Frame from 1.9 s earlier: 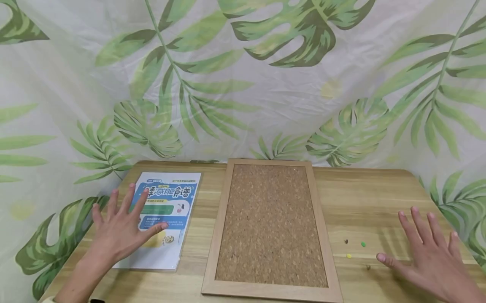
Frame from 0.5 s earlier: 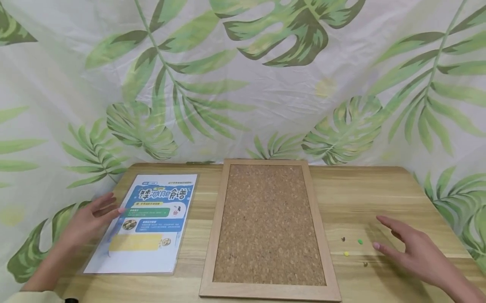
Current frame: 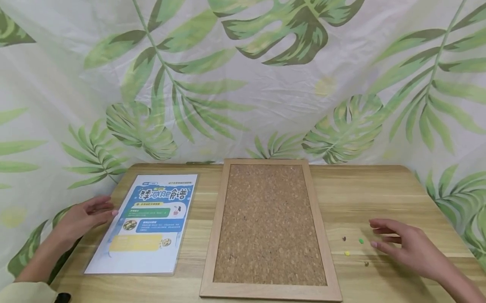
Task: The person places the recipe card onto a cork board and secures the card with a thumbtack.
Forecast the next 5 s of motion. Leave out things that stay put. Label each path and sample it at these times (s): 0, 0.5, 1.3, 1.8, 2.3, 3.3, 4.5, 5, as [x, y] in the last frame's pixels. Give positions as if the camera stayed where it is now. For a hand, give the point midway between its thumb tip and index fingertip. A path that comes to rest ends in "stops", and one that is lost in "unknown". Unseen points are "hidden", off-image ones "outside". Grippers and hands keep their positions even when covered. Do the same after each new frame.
laminated recipe card: [149, 221] [149, 221] [150, 220] [152, 220] [155, 220] [157, 221] [150, 214] [175, 210]
left hand: [107, 203] [106, 207] [112, 212] [114, 214] [115, 212] [113, 212] [100, 206] [125, 203]
right hand: [359, 232] [354, 235] [346, 239] [346, 239] [346, 240] [349, 240] [344, 232] [339, 228]

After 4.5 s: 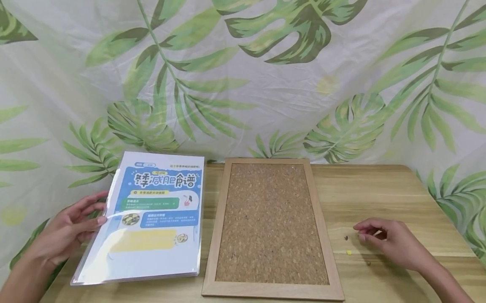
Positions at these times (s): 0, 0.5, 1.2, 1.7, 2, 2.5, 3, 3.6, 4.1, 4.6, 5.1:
laminated recipe card: [152, 213] [177, 209] [202, 208] [221, 208] [232, 209] [249, 214] [265, 219] [269, 218] stops
left hand: [101, 205] [126, 201] [158, 200] [176, 198] [187, 199] [205, 201] [219, 208] [224, 208] stops
right hand: [346, 232] [341, 228] [331, 222] [322, 219] [319, 216] [313, 215] [313, 214] [303, 209] [287, 199] [277, 189] [260, 184]

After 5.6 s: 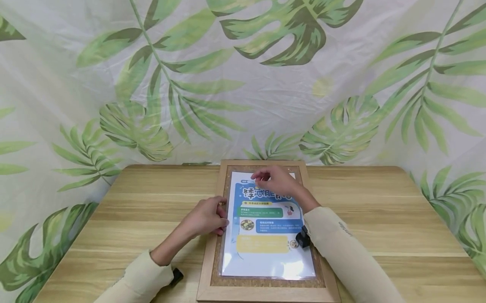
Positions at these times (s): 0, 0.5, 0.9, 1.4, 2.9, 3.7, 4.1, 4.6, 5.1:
right hand: [245, 181] [240, 180] [236, 178] [231, 177] [226, 172] [225, 171] stops

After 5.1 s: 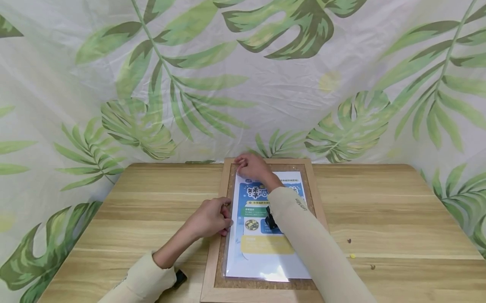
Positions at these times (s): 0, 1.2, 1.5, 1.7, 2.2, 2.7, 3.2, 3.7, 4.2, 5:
right hand: [228, 166] [227, 168] [228, 168] [227, 168] [227, 168] [228, 166] [238, 168] [253, 175] [266, 188] [290, 202]

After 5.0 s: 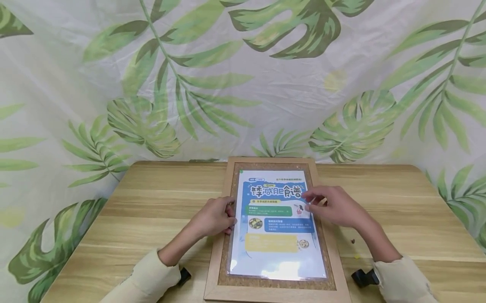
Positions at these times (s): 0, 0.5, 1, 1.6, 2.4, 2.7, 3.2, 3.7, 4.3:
dark brown thumbtack: [353, 241] [353, 241] [353, 241] [353, 241] [353, 241] [353, 243] [352, 243] [350, 239] [340, 220]
right hand: [294, 201] [307, 209] [323, 220] [337, 231] [340, 243] [340, 244] [340, 244] [337, 240] [328, 220]

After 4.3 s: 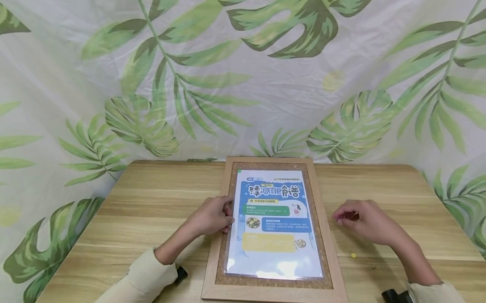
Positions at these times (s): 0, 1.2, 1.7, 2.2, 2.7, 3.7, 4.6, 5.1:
dark brown thumbtack: [337, 219] [309, 192] [303, 181] [301, 175] [301, 172] stops
right hand: [325, 220] [300, 193] [293, 182] [291, 176] [291, 174] [289, 171] stops

